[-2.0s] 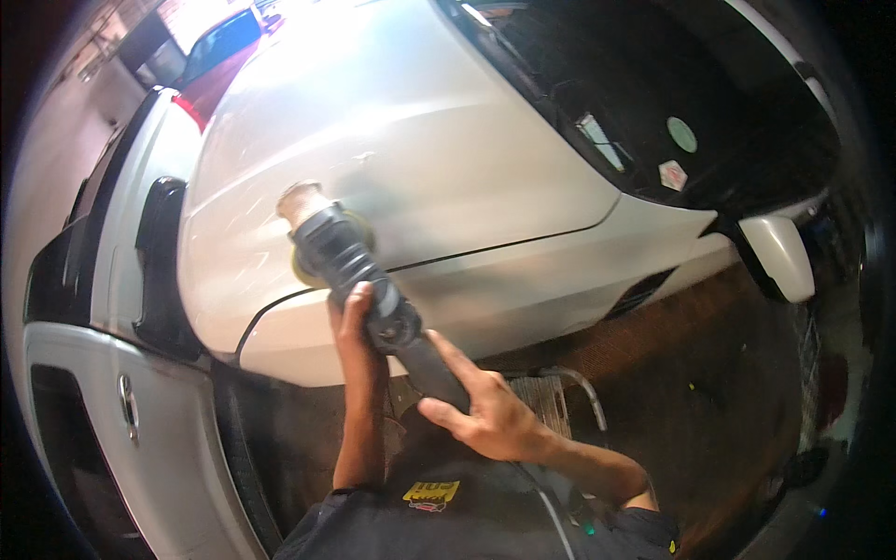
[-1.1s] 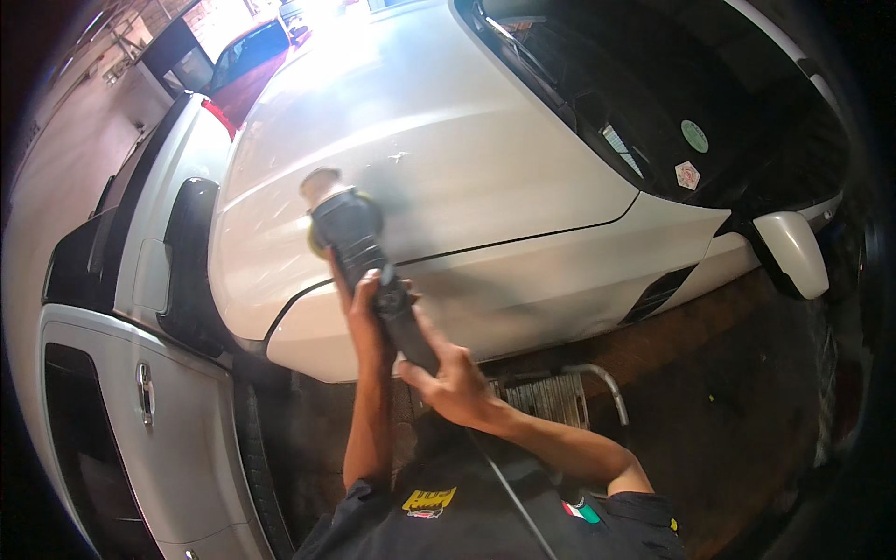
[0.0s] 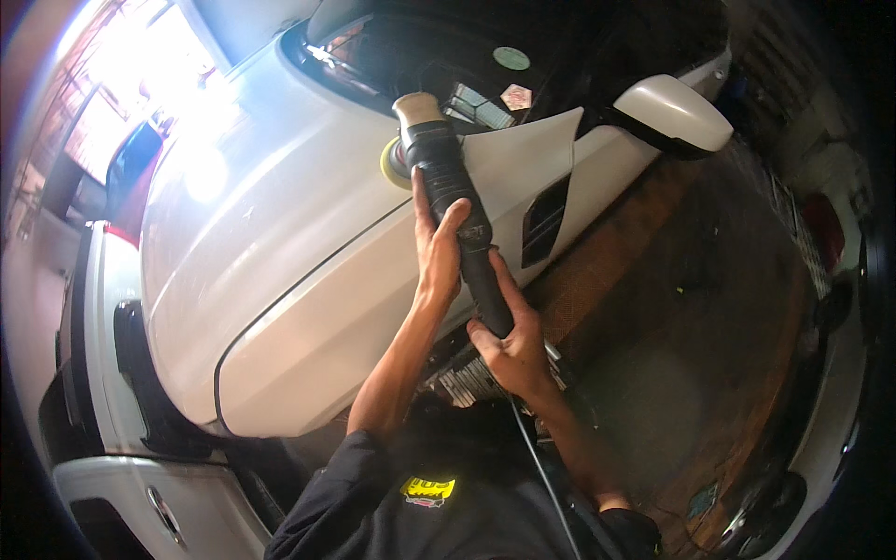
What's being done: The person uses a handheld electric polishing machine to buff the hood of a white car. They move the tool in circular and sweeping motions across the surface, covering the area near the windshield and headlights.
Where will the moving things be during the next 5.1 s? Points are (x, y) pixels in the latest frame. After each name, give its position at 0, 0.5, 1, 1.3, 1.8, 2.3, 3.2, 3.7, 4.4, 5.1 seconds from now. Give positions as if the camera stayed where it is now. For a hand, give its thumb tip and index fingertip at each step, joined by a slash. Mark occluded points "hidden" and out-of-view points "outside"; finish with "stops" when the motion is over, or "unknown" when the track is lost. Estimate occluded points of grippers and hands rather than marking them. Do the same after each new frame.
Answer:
black electric polisher with yellow pad: (454, 203) (337, 295) (234, 352) (277, 308) (363, 244) (225, 327) (173, 341) (207, 328) (208, 323) (174, 388)
left hand: (465, 204)/(418, 172) (353, 307)/(302, 282) (234, 350)/(209, 350) (292, 305)/(252, 306) (405, 259)/(343, 246) (230, 321)/(212, 343) (173, 337)/(171, 348) (212, 319)/(201, 346) (218, 310)/(193, 314) (162, 384)/(151, 385)
right hand: (477, 321)/(496, 249) (402, 410)/(396, 343) (316, 405)/(270, 351) (372, 381)/(332, 311) (462, 376)/(458, 290) (313, 348)/(264, 307) (227, 340)/(186, 324) (285, 320)/(236, 297) (282, 356)/(258, 308) (253, 397)/(243, 378)

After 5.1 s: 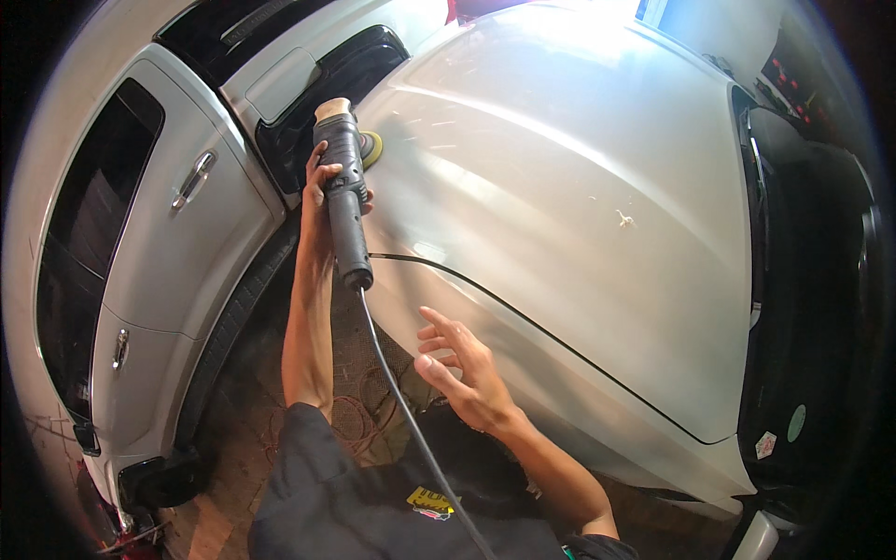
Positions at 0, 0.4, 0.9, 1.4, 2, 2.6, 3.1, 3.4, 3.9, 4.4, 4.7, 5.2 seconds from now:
black electric polisher with yellow pad: (343, 182) (337, 158) (328, 165) (316, 154) (311, 186) (333, 226) (343, 201) (341, 190) (335, 181) (345, 160) (344, 171) (348, 188)
left hand: (338, 169)/(326, 143) (332, 145)/(317, 126) (321, 157)/(312, 130) (306, 132)/(309, 125) (299, 170)/(300, 141) (321, 213)/(314, 174) (330, 195)/(321, 164) (332, 179)/(314, 157) (320, 166)/(318, 157) (327, 146)/(330, 142) (330, 161)/(313, 141) (333, 182)/(318, 153)
right hand: (416, 360)/(423, 310) (442, 386)/(442, 356) (436, 404)/(435, 376) (450, 413)/(451, 389) (443, 421)/(440, 396) (370, 345)/(393, 293) (312, 292)/(359, 231) (340, 271)/(365, 219) (336, 253)/(358, 203) (349, 217)/(374, 173) (322, 250)/(356, 201) (322, 279)/(359, 221)

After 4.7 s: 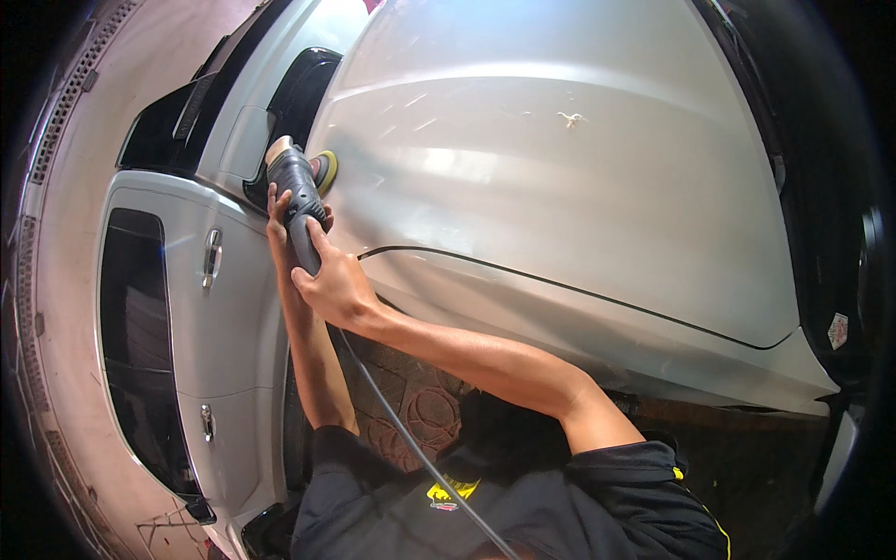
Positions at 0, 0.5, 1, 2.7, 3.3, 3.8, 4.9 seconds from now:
black electric polisher with yellow pad: (300, 199) (306, 211) (302, 226) (336, 233) (318, 210) (318, 199) (399, 267)
left hand: (286, 196)/(272, 184) (294, 212)/(278, 193) (284, 224)/(283, 205) (299, 178)/(308, 150) (283, 178)/(278, 162) (273, 158)/(288, 140) (337, 160)/(373, 142)
right hand: (297, 274)/(317, 219) (307, 297)/(325, 234) (308, 308)/(326, 247) (334, 347)/(352, 279) (336, 291)/(333, 224) (348, 285)/(341, 215) (410, 406)/(432, 328)

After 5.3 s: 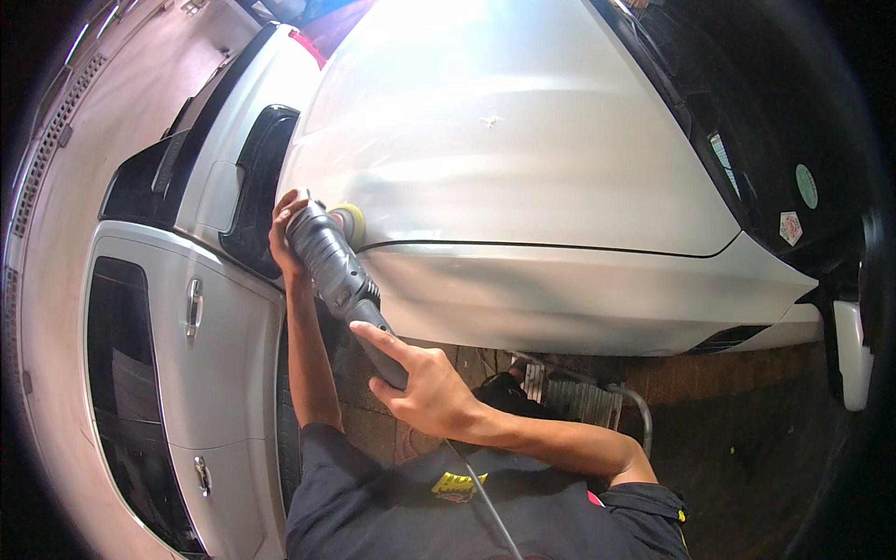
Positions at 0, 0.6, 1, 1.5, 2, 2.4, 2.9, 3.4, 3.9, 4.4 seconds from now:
black electric polisher with yellow pad: (337, 276) (351, 258) (301, 249) (328, 285) (500, 300) (494, 286) (364, 285) (306, 262) (425, 215) (415, 234)
left hand: (277, 216)/(302, 199) (301, 181)/(333, 175) (255, 206)/(272, 193) (271, 230)/(291, 209) (436, 174)/(472, 169) (553, 401)/(556, 360) (420, 341)/(417, 314) (338, 290)/(350, 272) (493, 272)/(485, 251) (502, 288)/(485, 261)
right hand: (375, 384)/(357, 317) (362, 379)/(347, 313) (338, 337)/(314, 291) (347, 390)/(340, 325) (497, 436)/(510, 370) (521, 439)/(534, 378) (423, 391)/(407, 340) (368, 342)/(356, 300) (512, 331)/(490, 282) (524, 344)/(500, 303)

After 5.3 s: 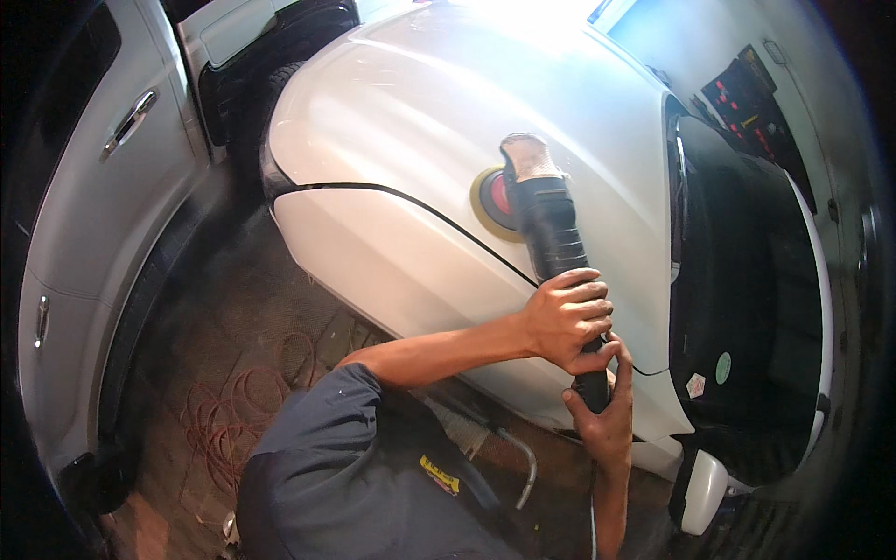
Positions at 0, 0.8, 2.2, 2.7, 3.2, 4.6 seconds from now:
black electric polisher with yellow pad: (559, 255) (514, 232) (473, 182) (447, 117) (504, 208) (583, 322)
left hand: (607, 348)/(599, 328) (577, 315)/(570, 297) (541, 227)/(535, 220) (497, 142)/(493, 139) (576, 261)/(560, 255) (593, 323)/(591, 296)
right hand: (564, 393)/(602, 337) (554, 355)/(564, 322) (539, 279)/(538, 225) (499, 205)/(493, 160) (560, 326)/(553, 280) (552, 440)/(583, 376)

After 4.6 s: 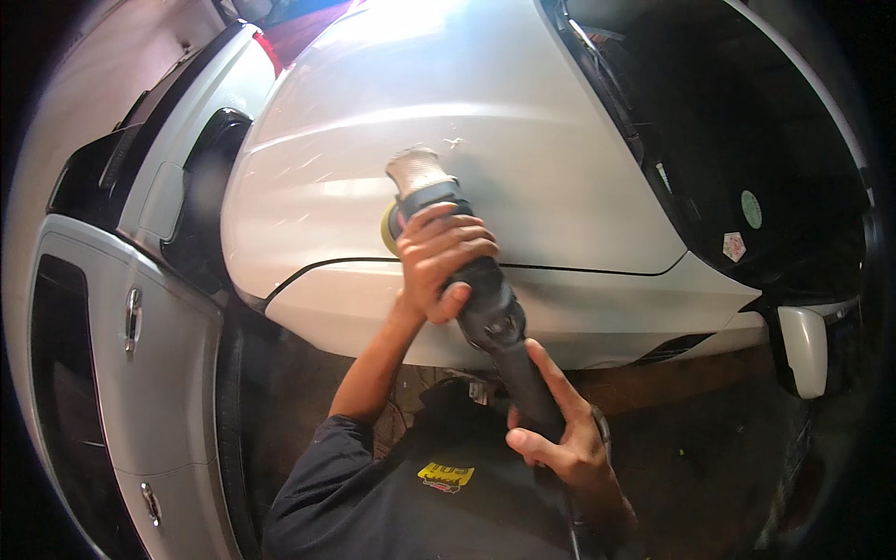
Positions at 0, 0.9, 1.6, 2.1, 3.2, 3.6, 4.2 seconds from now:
black electric polisher with yellow pad: (480, 287) (361, 284) (462, 372) (458, 342) (343, 325) (529, 368) (459, 349)
left hand: (478, 285)/(490, 247) (320, 267)/(330, 220) (428, 299)/(495, 265) (410, 276)/(464, 241) (302, 306)/(326, 261) (489, 311)/(536, 275) (482, 375)/(416, 302)
right hand: (511, 434)/(531, 341) (382, 407)/(375, 337) (442, 500)/(471, 449) (440, 479)/(459, 421) (377, 451)/(369, 396) (507, 494)/(541, 445) (473, 486)/(493, 442)

